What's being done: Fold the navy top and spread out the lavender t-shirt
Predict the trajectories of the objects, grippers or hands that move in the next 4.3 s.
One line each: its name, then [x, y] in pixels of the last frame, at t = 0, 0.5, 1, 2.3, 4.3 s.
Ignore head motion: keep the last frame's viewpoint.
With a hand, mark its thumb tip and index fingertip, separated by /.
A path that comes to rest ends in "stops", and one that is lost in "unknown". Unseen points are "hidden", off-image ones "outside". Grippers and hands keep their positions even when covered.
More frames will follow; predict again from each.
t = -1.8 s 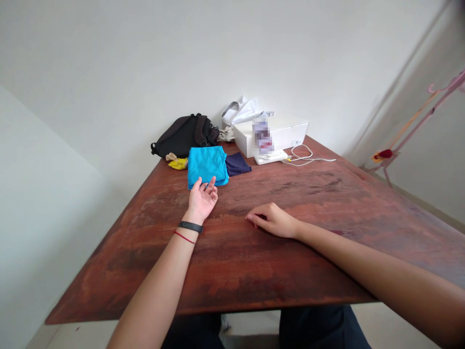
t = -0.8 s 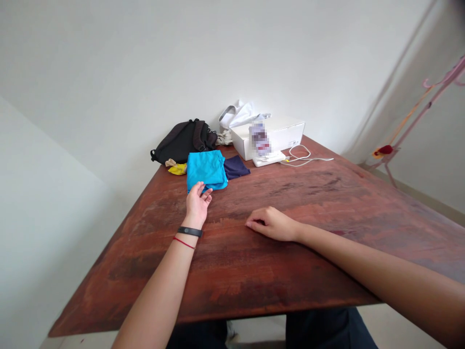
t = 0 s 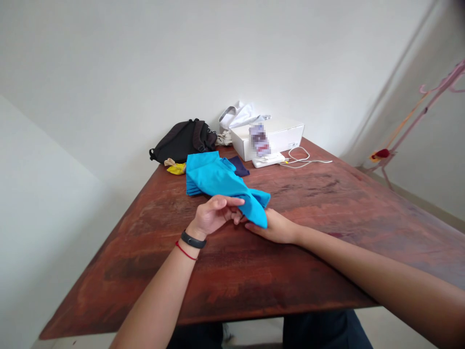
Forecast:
bright blue t-shirt: [229, 187] [229, 201] [243, 205] [231, 216] [241, 234]
left hand: [222, 194]/[236, 194] [237, 210]/[241, 218] [242, 202]/[246, 203] [264, 243]/[274, 246] [245, 211]/[249, 207]
right hand: [246, 228]/[243, 228] [250, 208]/[250, 211] unknown

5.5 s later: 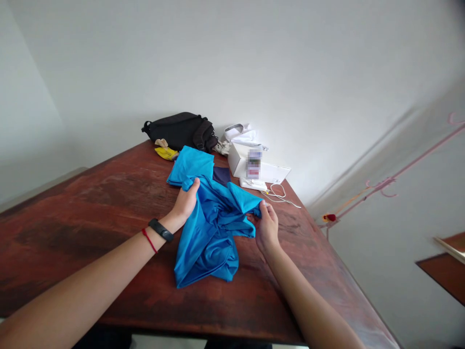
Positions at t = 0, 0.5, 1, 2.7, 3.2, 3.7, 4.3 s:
bright blue t-shirt: [213, 229] [212, 224] [211, 236] [215, 236] [211, 226] [206, 223] [204, 224]
left hand: [199, 177]/[203, 179] [181, 170]/[186, 169] [222, 203]/[229, 197] [223, 193]/[230, 192] [201, 169]/[211, 170] unknown
right hand: [262, 201]/[260, 209] [268, 199]/[267, 207] [228, 220]/[237, 202] [242, 219]/[239, 213] [260, 206]/[259, 212] [240, 217]/[241, 223] [233, 228]/[224, 215]

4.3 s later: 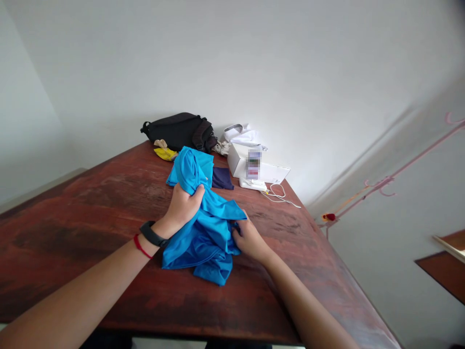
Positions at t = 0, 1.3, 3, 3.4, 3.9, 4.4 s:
bright blue t-shirt: [203, 225] [210, 231] [204, 214] [204, 214] [208, 232] [211, 234]
left hand: [204, 185]/[207, 182] [217, 195]/[218, 195] [188, 173]/[212, 180] [208, 174]/[218, 172] unknown
right hand: [233, 229]/[224, 216] [249, 209]/[247, 211] [233, 220]/[240, 221] [232, 217]/[230, 219] [216, 244]/[213, 230] [240, 212]/[233, 205]

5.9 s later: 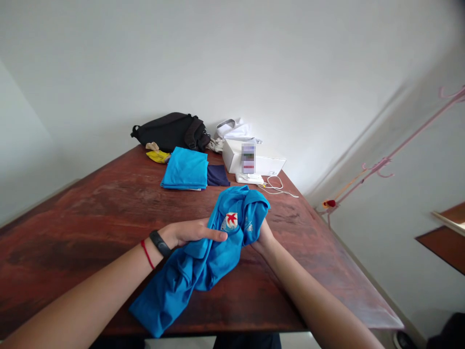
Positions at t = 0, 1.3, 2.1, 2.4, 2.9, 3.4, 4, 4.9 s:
bright blue t-shirt: [207, 254] [151, 188] [137, 187] stops
bright blue t-shirt: [185, 170] [185, 170] [185, 170] [185, 170] [185, 170] [190, 169] [203, 179] [211, 193]
left hand: [229, 236]/[237, 224] [142, 169]/[132, 166] [153, 192]/[155, 181] [165, 185]/[163, 171] [177, 188]/[179, 178] [177, 183]/[176, 182] [215, 197]/[208, 200] [228, 218]/[220, 218]
right hand: [248, 201]/[237, 206] [214, 236]/[207, 233] [214, 236]/[207, 233] [214, 235]/[207, 232] [213, 237]/[206, 234] [213, 238]/[206, 235] [217, 225]/[212, 222] [227, 214]/[223, 205]

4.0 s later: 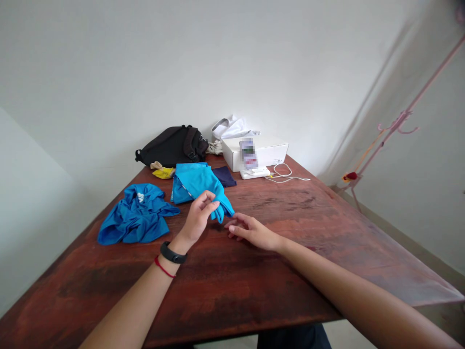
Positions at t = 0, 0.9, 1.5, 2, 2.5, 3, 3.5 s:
bright blue t-shirt: [204, 187] [216, 198] [219, 203] [217, 199] [214, 198] stops
left hand: [220, 202]/[215, 206] [237, 219]/[230, 220] [201, 188]/[196, 195] [235, 214]/[231, 205] [236, 220]/[236, 217] [233, 214]/[229, 217] [236, 217]/[233, 220]
right hand: [228, 228]/[224, 226] [237, 216]/[232, 207] [252, 199]/[253, 202] [249, 203]/[252, 200] [243, 214]/[244, 213] [233, 233]/[231, 235] [231, 235]/[237, 239]

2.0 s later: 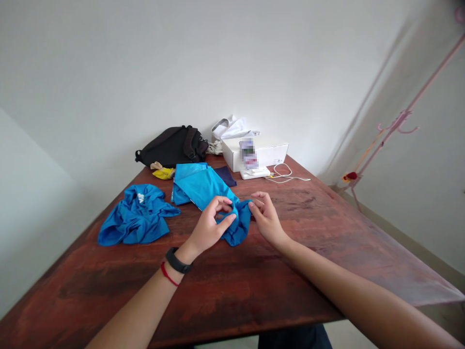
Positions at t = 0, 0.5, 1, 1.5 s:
left hand: [235, 215]/[231, 205] [237, 220]/[236, 218] [233, 214]/[230, 218] [237, 217]/[233, 220]
right hand: [249, 203]/[252, 200] [243, 214]/[245, 213] [233, 234]/[231, 235] [231, 236]/[238, 239]

